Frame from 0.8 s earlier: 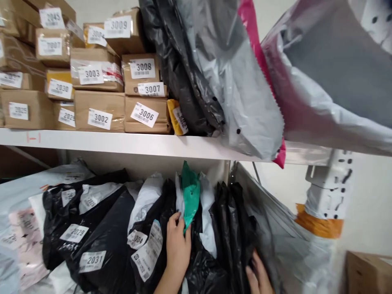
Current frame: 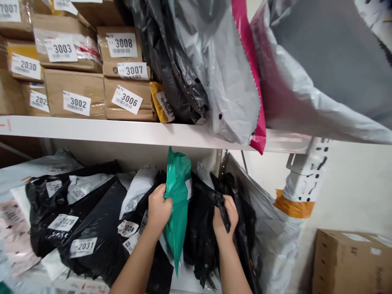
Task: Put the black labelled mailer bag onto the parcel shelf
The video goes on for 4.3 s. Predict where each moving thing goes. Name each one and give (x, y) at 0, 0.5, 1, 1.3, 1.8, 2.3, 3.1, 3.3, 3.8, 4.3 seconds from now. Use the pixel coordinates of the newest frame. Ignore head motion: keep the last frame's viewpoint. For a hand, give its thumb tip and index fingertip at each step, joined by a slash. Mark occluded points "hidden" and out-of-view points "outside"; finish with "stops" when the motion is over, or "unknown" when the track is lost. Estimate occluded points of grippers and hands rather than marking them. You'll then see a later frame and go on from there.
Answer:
green mailer bag: (177, 200) (179, 205) (179, 205) (180, 207) (174, 208) (173, 203) stops
crumpled black mailer bag: (202, 225) (200, 212) (197, 224) (201, 214) (198, 232) (190, 219) (180, 219) (184, 222) stops
light grey mailer bag: (206, 177) (206, 177) (206, 177) (206, 177) (206, 177) (206, 177) (216, 233) (219, 248) (216, 246) (207, 236)
small pale grey mailer bag: (164, 241) (164, 215) (162, 220) (164, 209) (153, 221) (161, 239) (161, 239) (161, 239) hidden hidden
glossy black mailer bag: (243, 229) (243, 229) (243, 229) (243, 229) (243, 229) (243, 229) (243, 229) (243, 229) (242, 218) (247, 222)
left hand: (166, 201)/(172, 197) (174, 243)/(167, 227) (167, 236)/(171, 230) (161, 213)/(161, 204) (171, 231)/(168, 233) (198, 257)/(206, 257) (213, 224)/(212, 203) (216, 219)/(217, 209) (211, 218)/(212, 204) (241, 217)/(222, 194)
right hand: (216, 201)/(213, 204) (211, 190)/(209, 189) (194, 235)/(197, 224) (194, 211)/(193, 223) (210, 241)/(206, 239) (208, 249)/(204, 230) (213, 292)/(207, 265) (218, 288)/(218, 272) (233, 239)/(252, 228) (237, 262)/(236, 242)

